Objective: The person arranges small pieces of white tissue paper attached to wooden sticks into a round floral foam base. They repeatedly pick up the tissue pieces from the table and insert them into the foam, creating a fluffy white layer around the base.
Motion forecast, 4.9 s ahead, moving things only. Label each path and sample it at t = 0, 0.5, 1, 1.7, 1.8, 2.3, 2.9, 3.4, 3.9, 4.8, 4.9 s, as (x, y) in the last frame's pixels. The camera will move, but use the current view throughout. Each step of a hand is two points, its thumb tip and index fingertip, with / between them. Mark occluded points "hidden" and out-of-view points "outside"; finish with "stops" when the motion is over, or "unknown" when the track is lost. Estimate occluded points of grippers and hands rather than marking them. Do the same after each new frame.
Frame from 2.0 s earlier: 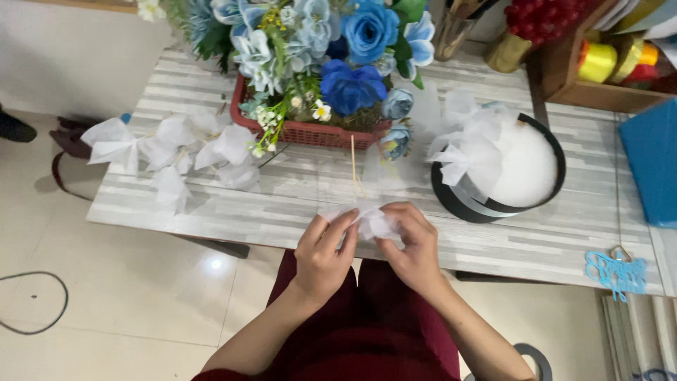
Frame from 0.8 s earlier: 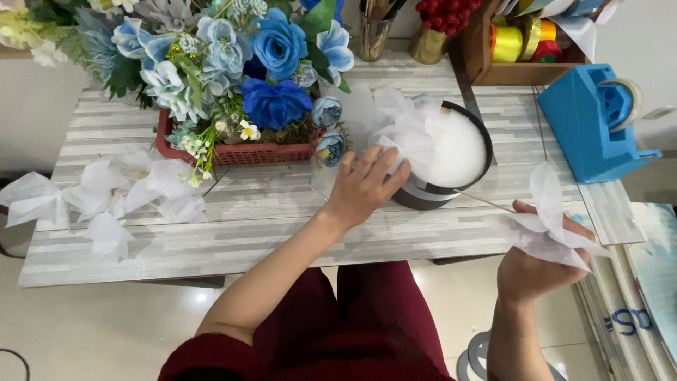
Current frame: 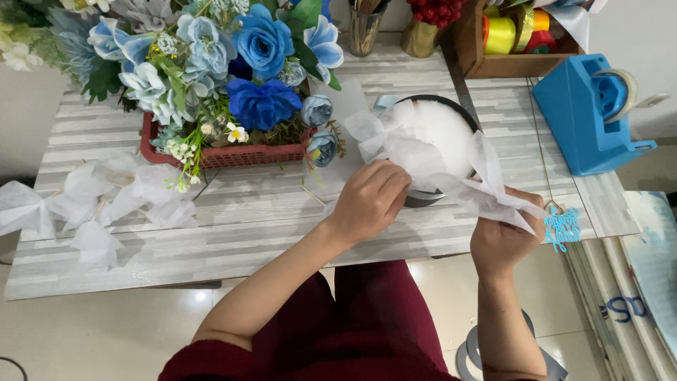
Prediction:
white tissue piece on a stick: (490, 190) (487, 192) (469, 182) (473, 189) (477, 187) (473, 179) (444, 184) (442, 180) (442, 177) (432, 181) (430, 181)
left hand: (410, 181)/(409, 185) (409, 184)/(409, 182) (405, 184)/(405, 181) (414, 188)/(416, 182) (413, 187)/(413, 183) (415, 188)/(413, 186) (417, 189)/(419, 189) (423, 201)/(422, 187) stops
right hand: (485, 187)/(499, 194) (483, 188)/(495, 198) (472, 180)/(476, 193) (491, 184)/(486, 193) (499, 183)/(493, 193) (494, 178)/(487, 188) (453, 184)/(450, 194) (440, 189)/(450, 193) (449, 226)/(463, 201) (430, 195)/(434, 187) (438, 191)/(433, 188)

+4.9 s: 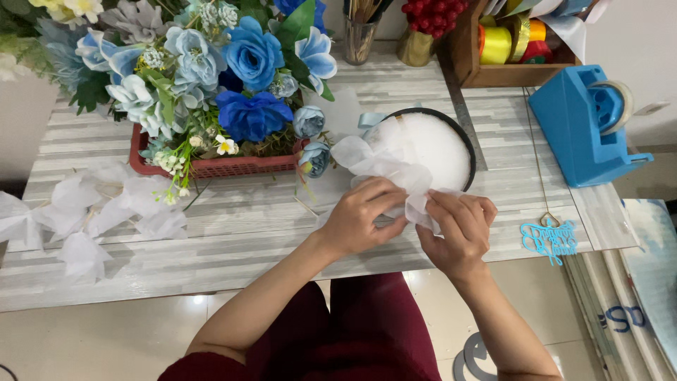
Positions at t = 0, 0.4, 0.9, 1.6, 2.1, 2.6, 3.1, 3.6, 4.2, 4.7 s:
left hand: (409, 213)/(411, 200) (402, 206)/(406, 199) (425, 226)/(409, 201) (410, 206)/(401, 211) (412, 211)/(422, 199) (410, 212)/(422, 194) (381, 210)/(395, 197) (372, 231)/(385, 219) (386, 199)/(379, 182) (387, 195)/(363, 165)
right hand: (429, 207)/(424, 204) (441, 215)/(430, 215) (440, 211)/(436, 215) (425, 210)/(427, 216) (441, 210)/(449, 187) (413, 209)/(415, 214) (465, 235)/(473, 231) (427, 226)/(438, 199) (425, 205)/(446, 178) (404, 175)/(417, 155)

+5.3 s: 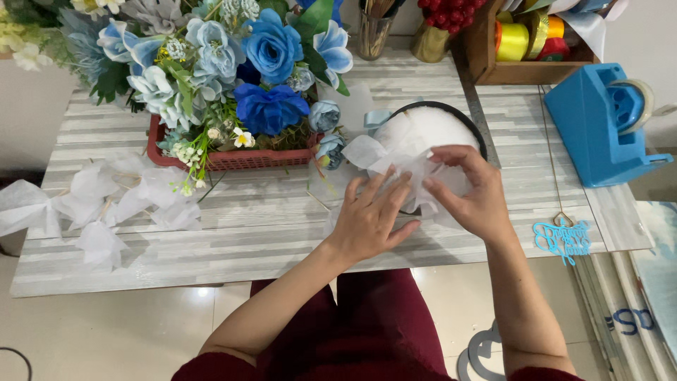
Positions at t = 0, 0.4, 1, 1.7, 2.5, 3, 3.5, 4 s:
white tissue piece on a stick: (436, 182) (435, 188) (438, 199) (383, 168) stops
white tissue piece on a stick: (99, 244) (99, 244) (99, 244) (99, 244) (99, 244) (99, 244) (101, 245) (75, 270)
left hand: (421, 221)/(413, 186) (422, 223)/(406, 183) (425, 228)/(410, 178) (418, 231)/(413, 199) (233, 249)/(242, 242) (111, 263)/(74, 248) (133, 252)/(72, 241) (69, 287)/(66, 294)
right hand: (423, 180)/(433, 155) (422, 192)/(429, 162) (440, 204)/(420, 165) (470, 198)/(481, 173) (487, 170)/(476, 168) (436, 204)/(436, 204) (442, 193)/(444, 193) (445, 202)/(460, 188)

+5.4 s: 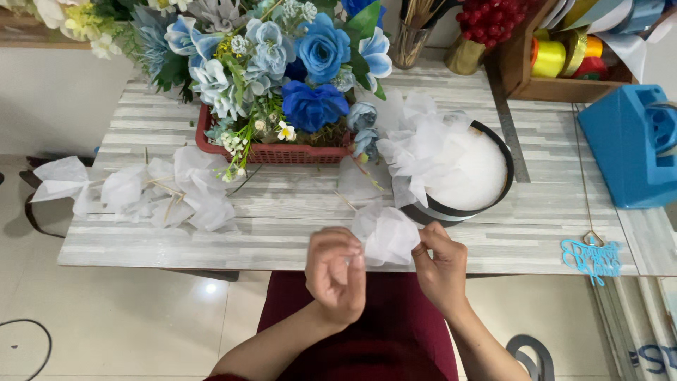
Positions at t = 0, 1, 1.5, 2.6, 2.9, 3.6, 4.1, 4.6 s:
white tissue piece on a stick: (385, 234) (405, 260) (422, 259) (435, 234) (447, 246) (472, 193) (480, 203) (473, 206)
left hand: (357, 252)/(358, 254) (416, 248)/(423, 243) (386, 239)/(388, 206) (418, 244)/(429, 239) (428, 251)/(438, 236) (407, 215)/(397, 156) (403, 225)/(409, 171) (417, 208)/(423, 172)
right hand: (415, 239)/(408, 251) (405, 240)/(402, 254) (413, 249)/(414, 248) (428, 255)/(434, 245) (442, 246)/(445, 246) (476, 204)/(477, 202) (487, 212)/(486, 216) (487, 211)/(485, 222)

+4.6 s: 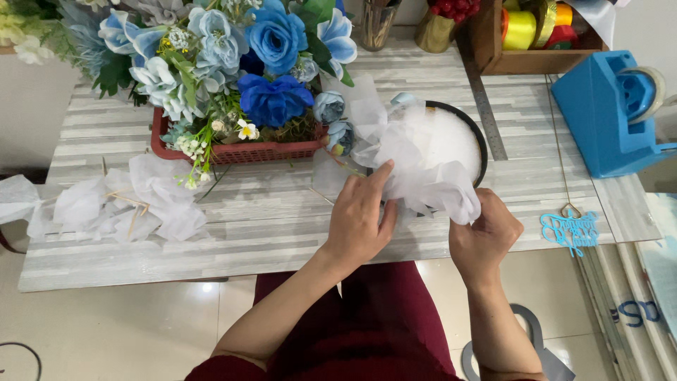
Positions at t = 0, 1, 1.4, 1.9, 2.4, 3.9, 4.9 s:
white tissue piece on a stick: (449, 190) (445, 187) (445, 182) (451, 188) (446, 188) (445, 186) (425, 191)
left hand: (391, 198)/(393, 161) (398, 198)/(406, 162) (391, 194)/(399, 159) (388, 180)/(393, 157) (401, 176)/(394, 183) (414, 205)/(421, 171) (436, 210)/(414, 170)
right hand: (462, 195)/(461, 206) (440, 199)/(454, 199) (460, 192)/(452, 188) (455, 201)/(445, 196) (451, 200)/(441, 205) (440, 200)/(493, 189) (441, 206)/(431, 191)

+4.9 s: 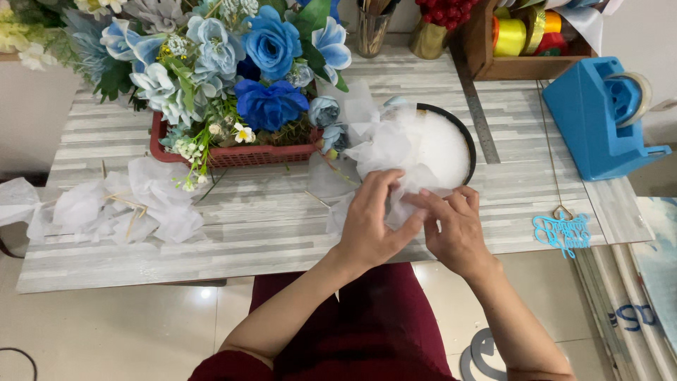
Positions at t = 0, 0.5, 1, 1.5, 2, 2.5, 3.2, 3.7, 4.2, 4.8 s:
white tissue piece on a stick: (131, 224) (131, 224) (131, 224) (131, 224) (131, 224) (131, 224) (131, 224) (131, 224) (144, 208) (340, 249)
left hand: (426, 211)/(405, 173) (435, 225)/(411, 178) (399, 212)/(411, 191) (408, 207)/(405, 187) (406, 208)/(417, 194) (402, 198)/(411, 193) (324, 214)/(345, 209) (93, 250)/(87, 233) (144, 180)/(145, 176) (305, 234)/(312, 230)
right hand: (433, 207)/(422, 193) (442, 197)/(439, 198) (458, 192)/(446, 198) (423, 200)/(437, 199) (426, 222)/(417, 235) (425, 208)/(419, 205) (469, 188)/(459, 184) (446, 194)/(440, 187) (434, 204)/(436, 193) (406, 236)/(411, 225)

